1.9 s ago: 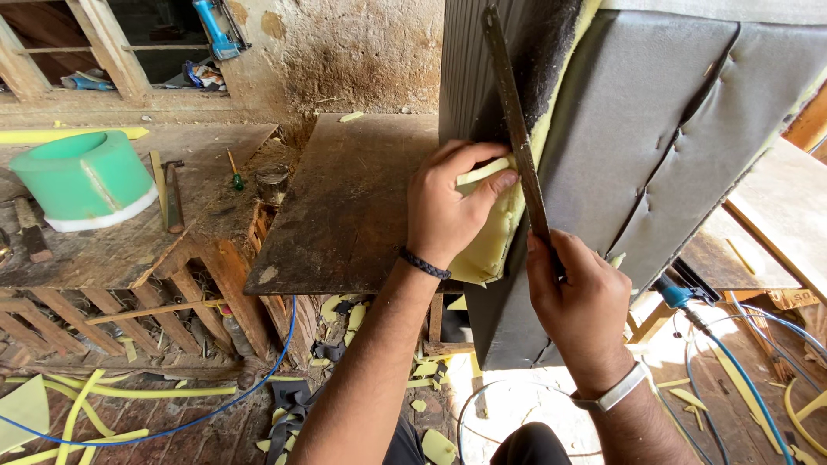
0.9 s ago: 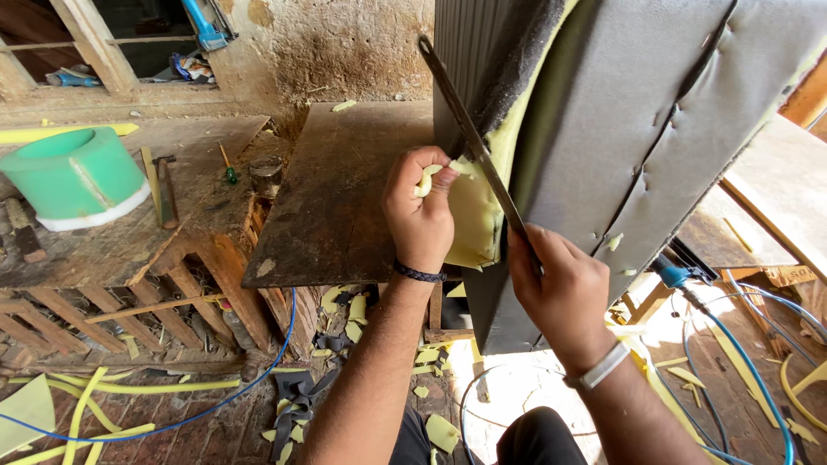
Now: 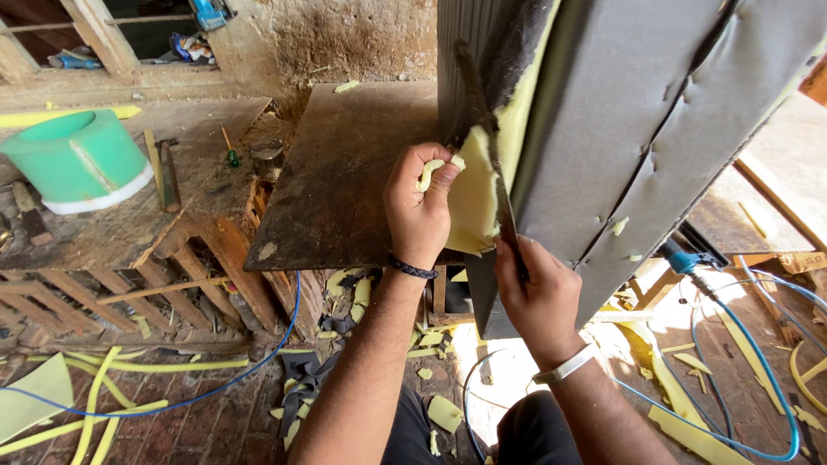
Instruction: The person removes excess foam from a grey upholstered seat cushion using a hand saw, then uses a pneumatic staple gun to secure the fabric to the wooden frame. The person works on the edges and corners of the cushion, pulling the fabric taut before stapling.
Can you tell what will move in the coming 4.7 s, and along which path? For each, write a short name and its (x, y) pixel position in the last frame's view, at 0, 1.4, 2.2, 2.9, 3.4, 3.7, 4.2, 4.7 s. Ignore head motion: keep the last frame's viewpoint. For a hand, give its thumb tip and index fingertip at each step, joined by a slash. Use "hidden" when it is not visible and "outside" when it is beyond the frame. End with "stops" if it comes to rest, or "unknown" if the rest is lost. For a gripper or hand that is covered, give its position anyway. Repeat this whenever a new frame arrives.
long metal saw blade: (492, 161) (483, 149) (505, 162) (573, 195) (524, 191) (524, 200) (532, 224) (541, 225)
left hand: (459, 161)/(449, 161) (463, 172)/(450, 168) (487, 157)/(492, 147) (422, 239)/(421, 224) (452, 235)/(455, 230) (444, 245)/(456, 243) (450, 222)/(457, 223) (421, 234)/(441, 230)
right hand: (507, 260)/(509, 258) (513, 251)/(516, 242) (522, 247)/(529, 243) (511, 280)/(519, 260) (471, 273)/(473, 253) (447, 266)/(444, 257) (449, 262)/(444, 264) (451, 257)/(447, 261)

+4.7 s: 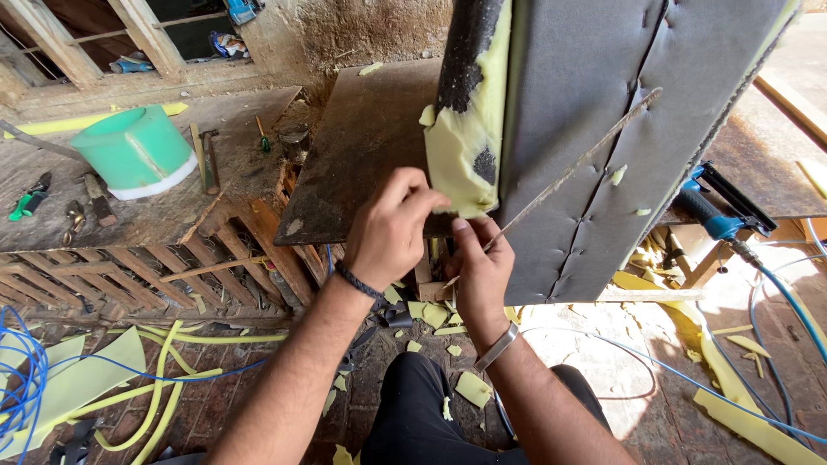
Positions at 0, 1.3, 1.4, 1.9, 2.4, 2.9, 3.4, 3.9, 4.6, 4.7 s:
long metal saw blade: (553, 187) (568, 213) (572, 212) (572, 227) (580, 198) (584, 180) (559, 133) (453, 169) (667, 115) (712, 113)
left hand: (426, 198)/(446, 192) (470, 225)/(473, 204) (474, 219)/(477, 207) (366, 82)/(373, 73) (475, 142)/(460, 122) (451, 210)/(455, 217) (439, 162)/(446, 149) (451, 160)/(458, 165) (504, 175)/(508, 179) (500, 167)/(510, 167)
right hand: (461, 223)/(458, 227) (458, 226)/(457, 233) (458, 224)/(454, 227) (467, 235)/(461, 243) (478, 238)/(471, 244) (484, 236)/(480, 251) (497, 201)/(514, 180) (471, 233)/(499, 245) (518, 185)/(533, 182) (536, 171)/(534, 177)

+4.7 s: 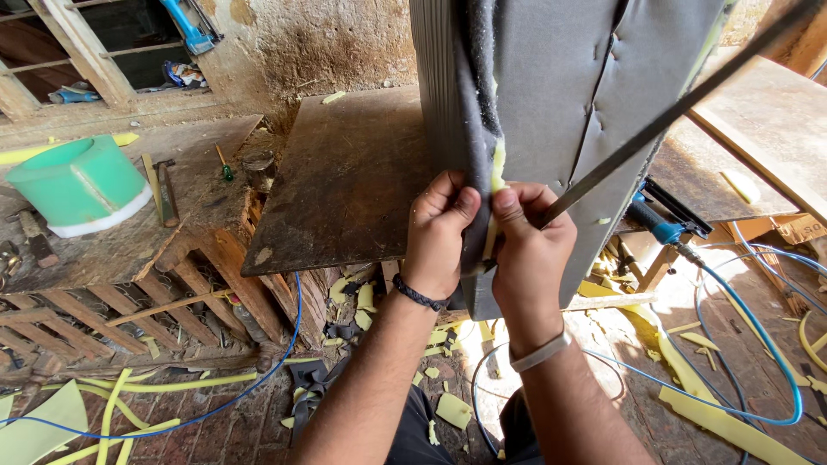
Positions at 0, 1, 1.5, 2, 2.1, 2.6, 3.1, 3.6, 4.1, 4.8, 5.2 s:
long metal saw blade: (653, 132) (670, 166) (626, 179) (622, 188) (615, 174) (652, 155) (616, 112) (555, 133) (520, 133) (585, 170) (573, 257)
wad of yellow foam scraps: hidden (506, 184) (498, 236) (519, 248) (520, 248) (548, 239) (526, 227) (500, 212) (493, 218) (507, 244) hidden
left hand: (472, 185)/(481, 185) (464, 200)/(479, 197) (449, 212)/(461, 216) (470, 231)/(476, 241) (468, 226)/(476, 233) (423, 213)/(433, 218) (436, 181)/(452, 175) (450, 170)/(462, 174) (446, 170)/(460, 174) (448, 194)/(461, 195) (419, 193)/(434, 186)
right hand: (506, 188)/(504, 194) (518, 200)/(505, 213) (518, 227)/(511, 221) (497, 232)/(493, 236) (501, 232)/(494, 236) (544, 212)/(537, 206) (494, 177)/(488, 182) (473, 196)/(469, 203) (475, 196)/(477, 206) (480, 229)/(482, 222) (479, 289)/(472, 280)

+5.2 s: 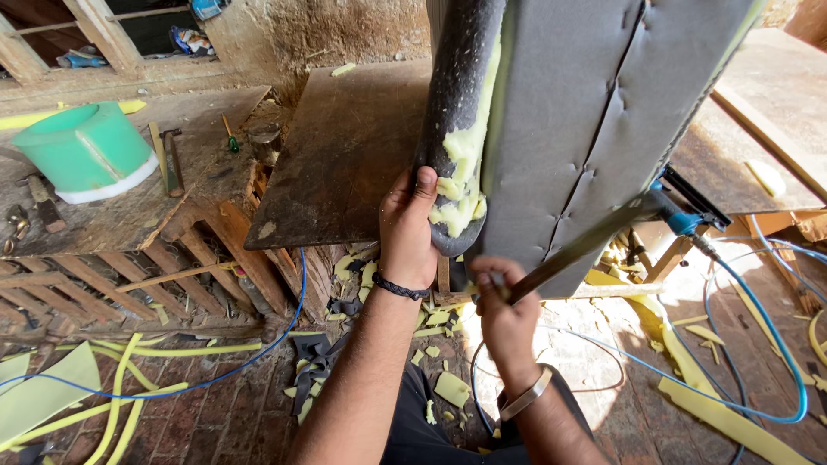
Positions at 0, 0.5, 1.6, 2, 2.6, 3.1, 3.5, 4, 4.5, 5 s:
long metal saw blade: (581, 245) (483, 152) (593, 188) (601, 195) (498, 158) (498, 158) (497, 158) (616, 102) (596, 139) (405, 140)
left hand: (425, 172)/(440, 166) (438, 180)/(457, 177) (427, 196)/(445, 201) (420, 198)/(441, 197) (436, 192)/(458, 184) (442, 190)/(457, 189) (430, 193)/(451, 183) (443, 132)/(459, 131) (417, 135)/(437, 133) (419, 139)/(435, 127)
right hand: (482, 274)/(476, 264) (479, 207)/(485, 220) (484, 234)/(482, 240) (485, 243)/(485, 235) (473, 208)/(468, 230) (454, 273)/(452, 283) (462, 235)/(465, 255) (495, 184)/(503, 171) (484, 178)/(475, 184) (448, 196)/(452, 201)

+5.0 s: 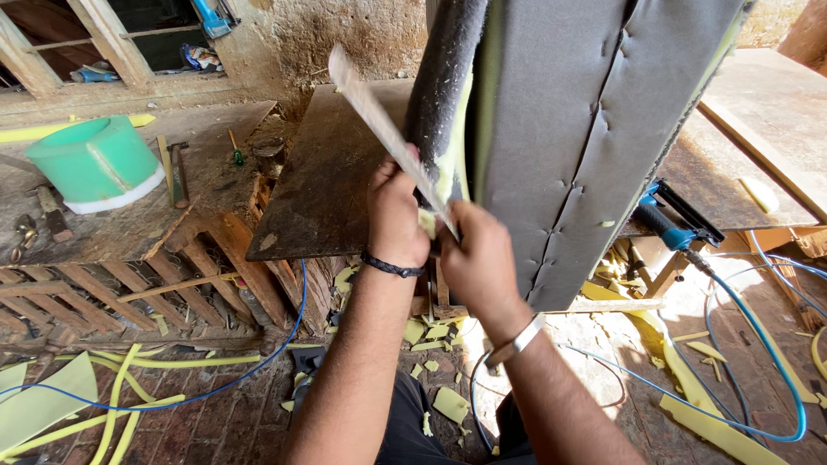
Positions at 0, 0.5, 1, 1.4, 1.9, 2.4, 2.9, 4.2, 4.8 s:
long metal saw blade: (403, 155) (440, 111) (501, 108) (552, 191) (556, 225) (513, 182) (523, 169) (522, 240) (564, 260)
left hand: (417, 154)/(432, 143) (421, 148)/(441, 147) (422, 155)/(443, 150) (456, 183)/(453, 175) (412, 264)/(406, 253) (439, 223)/(432, 223) (392, 253)/(393, 253) (433, 215)/(428, 210) (416, 247)/(411, 255)
right hand: (444, 209)/(449, 214) (454, 190)/(464, 200) (462, 169)/(470, 173) (468, 251)/(462, 262) (484, 274)/(479, 267) (464, 233)/(462, 234) (469, 231)/(462, 243) (481, 285)/(477, 294) (497, 308)/(496, 309)

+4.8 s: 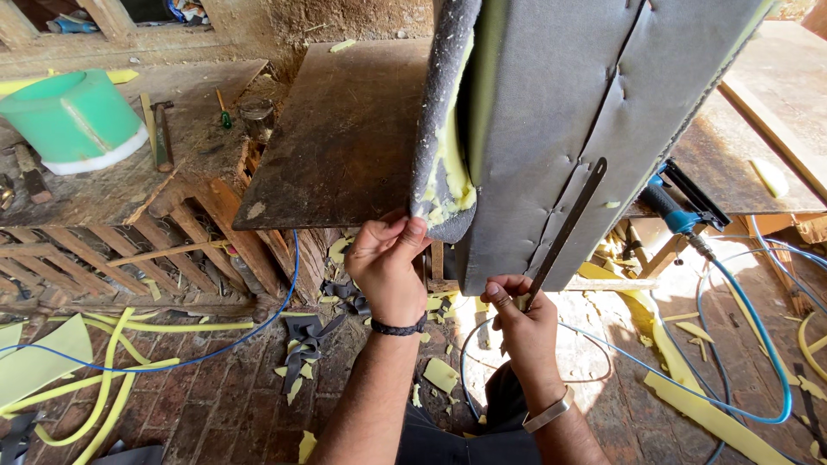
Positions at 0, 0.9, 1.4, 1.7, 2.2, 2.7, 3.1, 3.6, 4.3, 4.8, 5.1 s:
long metal saw blade: (562, 239) (324, 312) (306, 397) (309, 395) outside outside hidden hidden hidden hidden hidden
grey upholstered seat cushion: (579, 103) (579, 103) (579, 103) (579, 103) (579, 103) (579, 103) (579, 103) (583, 62) (411, 34) (429, 125) (428, 134)
left hand: (408, 222)/(402, 229) (292, 388)/(285, 367) (311, 437)/(294, 415) (301, 442)/(290, 424) outside outside (333, 385)/(320, 351) outside outside (287, 274)/(285, 252) (326, 286)/(327, 267)
right hand: (490, 287)/(490, 287) (329, 375)/(328, 372) (303, 405)/(277, 433) (292, 418)/(272, 426) (302, 431)/(290, 443) (485, 365)/(480, 364) (519, 358)/(514, 356) (627, 86)/(673, 45) (485, 32)/outside (406, 199)/(416, 109) (421, 236)/(436, 163)

